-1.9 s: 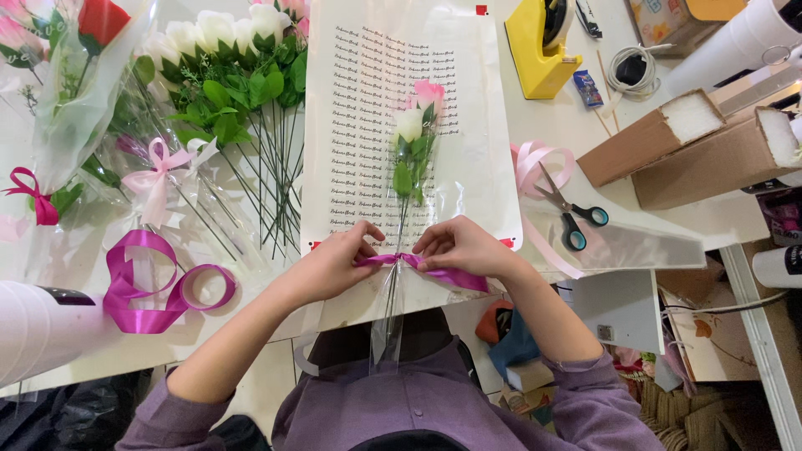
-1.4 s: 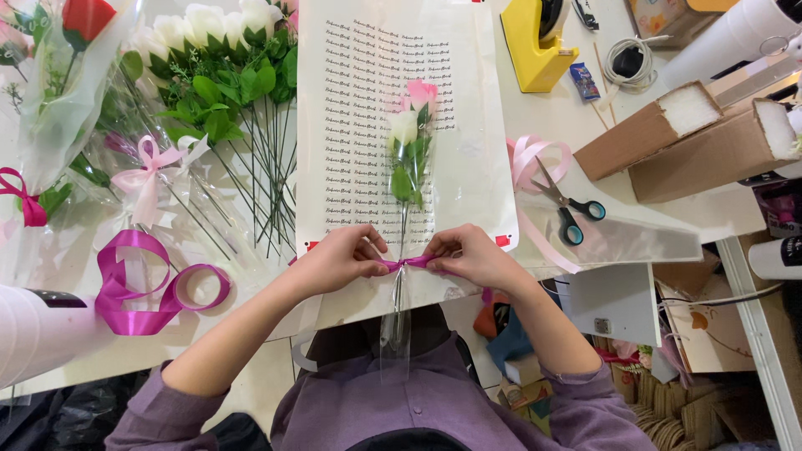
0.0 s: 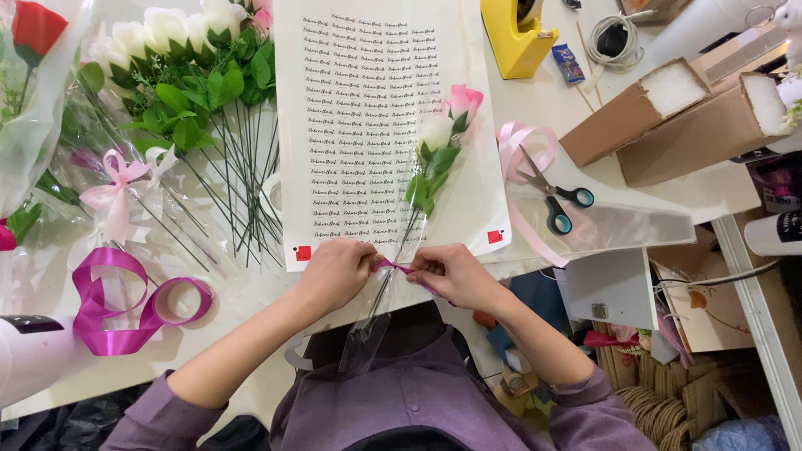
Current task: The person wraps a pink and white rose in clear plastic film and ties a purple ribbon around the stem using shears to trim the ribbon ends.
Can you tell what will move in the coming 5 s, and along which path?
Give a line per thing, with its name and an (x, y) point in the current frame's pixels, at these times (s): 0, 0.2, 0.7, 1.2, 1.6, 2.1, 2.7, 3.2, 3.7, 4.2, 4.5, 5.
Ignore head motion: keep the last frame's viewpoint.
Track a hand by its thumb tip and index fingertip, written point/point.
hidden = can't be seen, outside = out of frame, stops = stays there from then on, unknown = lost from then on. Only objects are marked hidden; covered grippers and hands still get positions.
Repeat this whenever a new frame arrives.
pink and white roses in clear film: (421, 203) (417, 199) (371, 209) (357, 209) (366, 208) (361, 209) (364, 208) (374, 207) stops
short purple satin ribbon: (396, 267) (397, 264) (404, 277) (401, 277) (403, 276) (392, 274) (388, 275) (389, 268) (389, 266) (384, 268) stops
left hand: (374, 257)/(369, 271) (376, 266)/(377, 276) (373, 283)/(378, 285) (368, 289)/(371, 297) (396, 287)/(387, 291) (390, 280)/(388, 279) (386, 269)/(382, 268) (383, 266)/(376, 270) (379, 261)/(379, 254) (376, 266)/(380, 258) (379, 269)/(380, 263) (380, 272)/(381, 264)
right hand: (414, 279)/(412, 278) (409, 271)/(407, 271) (392, 291)/(394, 270) (390, 289)/(390, 269) (391, 286)/(391, 266) (394, 285)/(394, 271) (389, 278)/(395, 279) (393, 268)/(394, 266) (388, 269)/(390, 263) (385, 270)/(389, 262) (384, 272)/(389, 265) (377, 280)/(386, 269)

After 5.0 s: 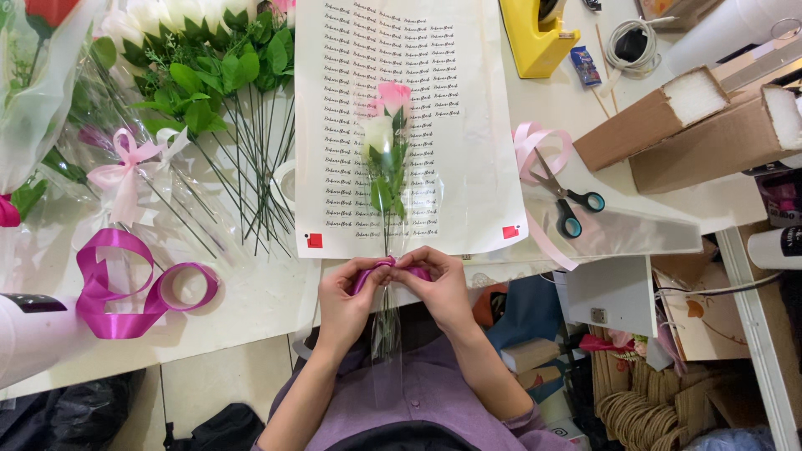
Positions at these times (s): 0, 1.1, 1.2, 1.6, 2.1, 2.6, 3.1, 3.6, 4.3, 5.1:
right hand: (386, 274)/(395, 263) (389, 274)/(398, 272) (390, 276)/(398, 273) (394, 260)/(395, 258) (393, 259)/(393, 261) (395, 257)/(394, 263) (388, 283)/(399, 269) (389, 273)/(388, 269) (391, 266)/(391, 257) (386, 272)/(391, 267)

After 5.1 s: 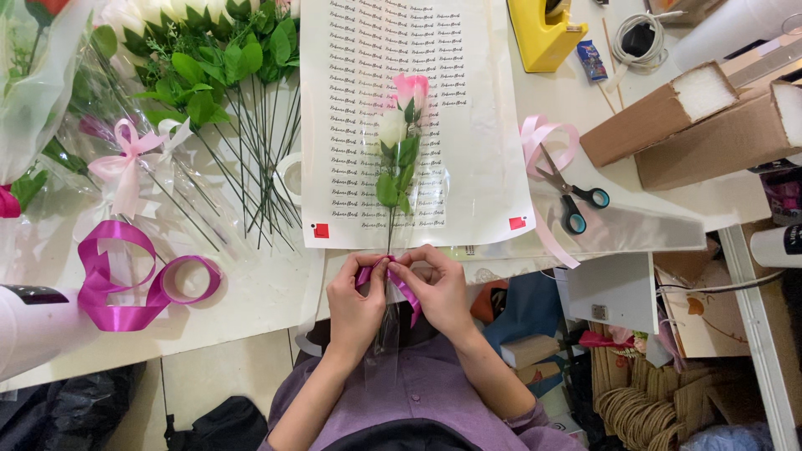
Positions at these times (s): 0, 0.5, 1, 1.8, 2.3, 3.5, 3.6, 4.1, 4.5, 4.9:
pink and white roses in clear film: (393, 200) (394, 201) (394, 201) (395, 204) (394, 203) (377, 197) (377, 196) (378, 192) (383, 197) (389, 198)
short purple satin ribbon: (391, 268) (386, 270) (388, 273) (371, 274) (382, 279) (379, 276) (380, 275) (375, 268) (377, 276) (383, 278)
left hand: (385, 260)/(388, 261) (383, 258)/(387, 260) (385, 261)/(384, 261) (382, 264)/(383, 264) (385, 268)/(384, 268) (367, 280)/(377, 276) stops
right hand: (390, 267)/(396, 262) (391, 273)/(385, 274) (392, 272)/(390, 276) (403, 275)/(381, 277) (390, 280)/(391, 280) (375, 274)/(376, 264) (374, 274)/(378, 264) (370, 273)/(373, 256) (367, 274)/(372, 266) (381, 283)/(381, 280)

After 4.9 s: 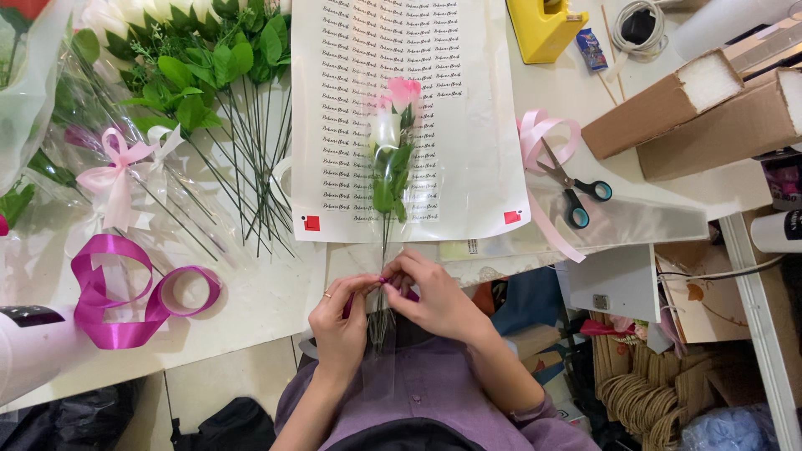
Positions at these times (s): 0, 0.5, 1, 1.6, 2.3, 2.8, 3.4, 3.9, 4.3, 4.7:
pink and white roses in clear film: (388, 200) (389, 201) (390, 201) (392, 198) (394, 201) (395, 200) (399, 197) (409, 194) (425, 195) (425, 197)
short purple satin ribbon: (385, 282) (388, 279) (389, 278) (390, 274) (391, 279) (398, 273) (395, 268) (403, 273) stops
left hand: (364, 286)/(375, 281) (374, 285)/(379, 281) (371, 287)/(380, 284) (371, 289)/(378, 288) (371, 293)/(378, 293) (391, 284)/(390, 282) (386, 261)/(384, 265) (385, 261)/(382, 269) stops
right hand: (383, 288)/(383, 285) (395, 268)/(394, 277) (396, 265)/(395, 274) (404, 262)/(401, 261) (404, 258)/(402, 266) (394, 266)/(398, 263) (404, 266)/(404, 278) (422, 260)/(418, 276) stops

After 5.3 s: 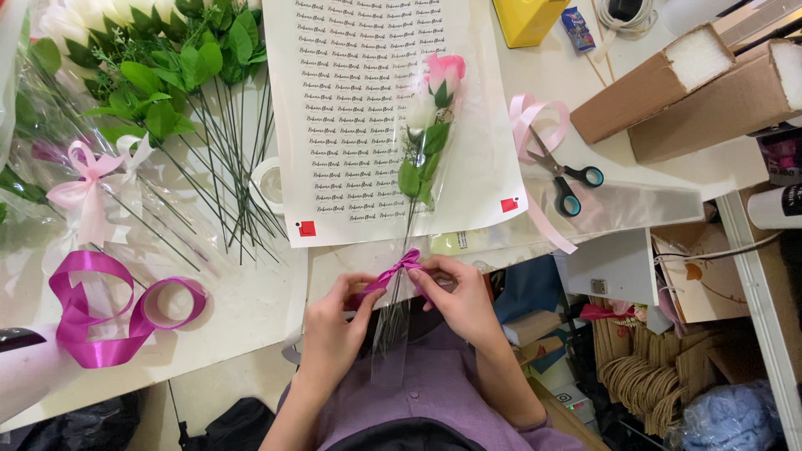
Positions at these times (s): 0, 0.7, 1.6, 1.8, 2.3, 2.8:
short purple satin ribbon: (401, 266) (411, 269) (389, 277) (399, 276) (406, 271) (409, 280)
left hand: (381, 295)/(374, 283) (396, 285)/(398, 283) (385, 258)/(388, 255) (382, 253)/(383, 254) (383, 249)/(376, 258) (383, 269)/(382, 271)
right hand: (410, 274)/(409, 275) (417, 265)/(415, 248) (404, 266)/(406, 258) (407, 272)/(405, 266) (406, 274)/(404, 274) (406, 284)/(405, 268)

